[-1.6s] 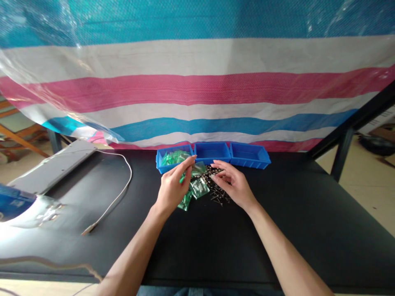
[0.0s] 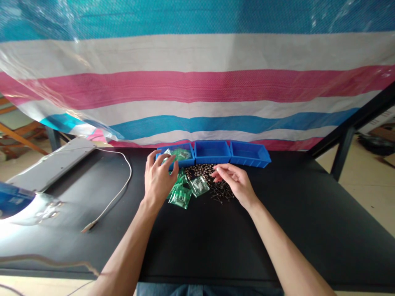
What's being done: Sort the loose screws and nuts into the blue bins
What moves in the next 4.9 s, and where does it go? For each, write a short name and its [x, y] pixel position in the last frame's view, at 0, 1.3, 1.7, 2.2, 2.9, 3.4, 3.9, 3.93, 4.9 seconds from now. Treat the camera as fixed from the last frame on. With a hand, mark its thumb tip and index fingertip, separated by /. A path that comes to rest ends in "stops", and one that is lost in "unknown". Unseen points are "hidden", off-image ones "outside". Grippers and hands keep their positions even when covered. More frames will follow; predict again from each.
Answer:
green plastic packet: [199, 186] [198, 183] [206, 175] [198, 160] [180, 155] stops
green plastic packet: [180, 197] [180, 197] [180, 197] [180, 197] [180, 197] [180, 197] [180, 197] [180, 197] [205, 178]
left hand: [177, 161]/[178, 156] [192, 187]/[198, 186] [200, 172]/[202, 173] [194, 163]/[198, 163] [180, 169]/[192, 157] [182, 168]/[193, 154] [184, 184]/[189, 171] [184, 183]/[189, 171] [211, 181]/[203, 175]
right hand: [218, 169]/[213, 170] [220, 166]/[214, 170] [207, 183]/[207, 175] [213, 174]/[211, 169] [217, 169]/[213, 169] [217, 169]/[212, 169] [218, 168]/[213, 169] [218, 168]/[213, 169] [209, 181]/[210, 181]

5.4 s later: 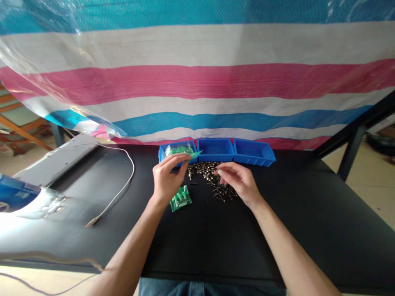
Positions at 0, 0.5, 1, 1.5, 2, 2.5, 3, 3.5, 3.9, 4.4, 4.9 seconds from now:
green plastic packet: [188, 155] [179, 153] [178, 152] [178, 152] [178, 152] hidden hidden hidden hidden hidden hidden
green plastic packet: [181, 198] [181, 198] [181, 198] [185, 195] [208, 182] [188, 152] [180, 150] stops
green plastic packet: [175, 197] [175, 197] [175, 197] [175, 197] [175, 197] [175, 197] [175, 197] [175, 197] [175, 201] [199, 185] [209, 175]
left hand: [188, 159]/[191, 159] [176, 158]/[175, 148] [194, 204]/[189, 177] [189, 197]/[189, 182] [212, 180]/[210, 166] [186, 153]/[193, 153] [195, 162]/[197, 152] [191, 196]/[190, 177] [187, 199]/[191, 180] [206, 177]/[196, 176] [215, 182]/[208, 177]
right hand: [218, 172]/[216, 169] [221, 169]/[217, 168] [223, 168]/[217, 168] [222, 168]/[217, 169] [213, 180]/[212, 175] [217, 172]/[217, 169] [219, 171]/[216, 169] [220, 170]/[217, 169] [220, 170]/[217, 169] [214, 178]/[214, 170] [213, 178]/[214, 178]

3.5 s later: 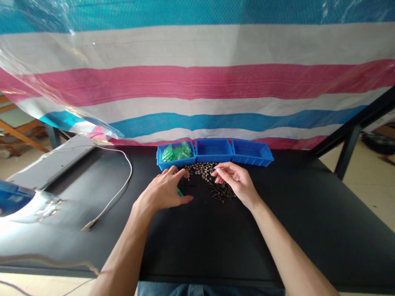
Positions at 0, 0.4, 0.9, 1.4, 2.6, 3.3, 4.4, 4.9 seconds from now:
green plastic packet: [179, 192] [172, 203] [197, 186] [207, 175] [179, 152] stops
left hand: [190, 197]/[189, 178] [185, 200]/[189, 181] [204, 178]/[194, 177] [213, 183]/[207, 178] [185, 171]/[190, 170] [185, 173]/[193, 170] [209, 177]/[204, 169] [213, 180]/[207, 172]
right hand: [218, 171]/[215, 170] [218, 170]/[215, 170] [212, 178]/[212, 171] [211, 179]/[212, 179] [228, 162]/[224, 163] [233, 162]/[235, 153] [213, 178]/[212, 170] [212, 180]/[212, 177]

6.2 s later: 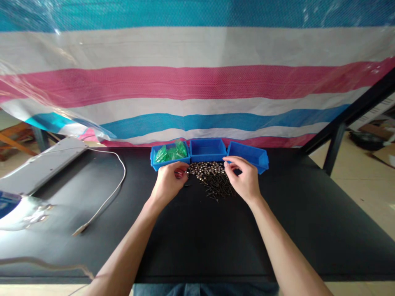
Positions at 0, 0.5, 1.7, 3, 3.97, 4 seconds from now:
small black screw: [187, 172] [203, 175] hidden hidden hidden hidden
small black screw: [188, 186] hidden hidden [200, 172] hidden hidden
left hand: [187, 174]/[190, 168] [204, 174]/[200, 175] [195, 179]/[196, 176] [199, 174]/[199, 173] [187, 168]/[188, 171] [185, 169]/[186, 168]
right hand: [226, 162]/[222, 160] [206, 177]/[203, 175] [211, 170]/[211, 170] [211, 171]/[210, 168] [213, 173]/[213, 170] [214, 171]/[214, 169]

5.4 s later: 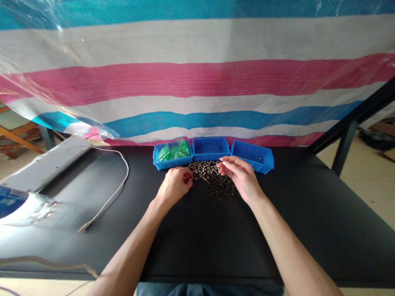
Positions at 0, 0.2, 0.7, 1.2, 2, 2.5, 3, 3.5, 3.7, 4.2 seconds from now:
small black screw: hidden [191, 173] [196, 171] [208, 173] hidden hidden hidden hidden hidden hidden
small black screw: hidden hidden hidden hidden hidden hidden [195, 171] [199, 169] [203, 172] [206, 175]
left hand: [190, 180]/[193, 178] [190, 177]/[194, 173] [199, 173]/[199, 169] [207, 174]/[203, 172] [195, 175]/[199, 171] [191, 178]/[196, 176] [192, 175]/[198, 169] [200, 171]/[199, 165] [205, 173]/[202, 166] [208, 175]/[202, 163]
right hand: [223, 162]/[221, 160] [223, 162]/[221, 160] [218, 167]/[214, 165] [211, 176]/[209, 169] [240, 155]/[236, 152] [240, 154]/[239, 153] [230, 158]/[228, 158] [218, 165]/[215, 165] [210, 175]/[208, 170] [209, 177]/[206, 174]

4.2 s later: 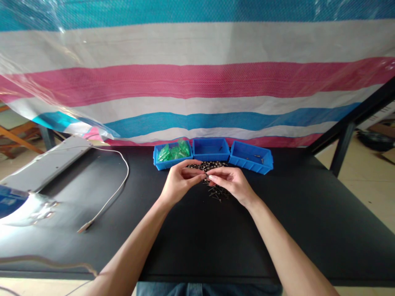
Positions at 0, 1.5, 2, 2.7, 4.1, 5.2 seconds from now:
left hand: [208, 176]/[202, 164] [205, 178]/[200, 167] [206, 182]/[200, 169] [185, 176]/[193, 173] [203, 173]/[204, 169] [187, 175]/[192, 171]
right hand: [209, 178]/[206, 175] [208, 181]/[204, 174] [208, 182]/[205, 180] [243, 155]/[245, 146] [220, 165]/[215, 166] [234, 160]/[235, 152]

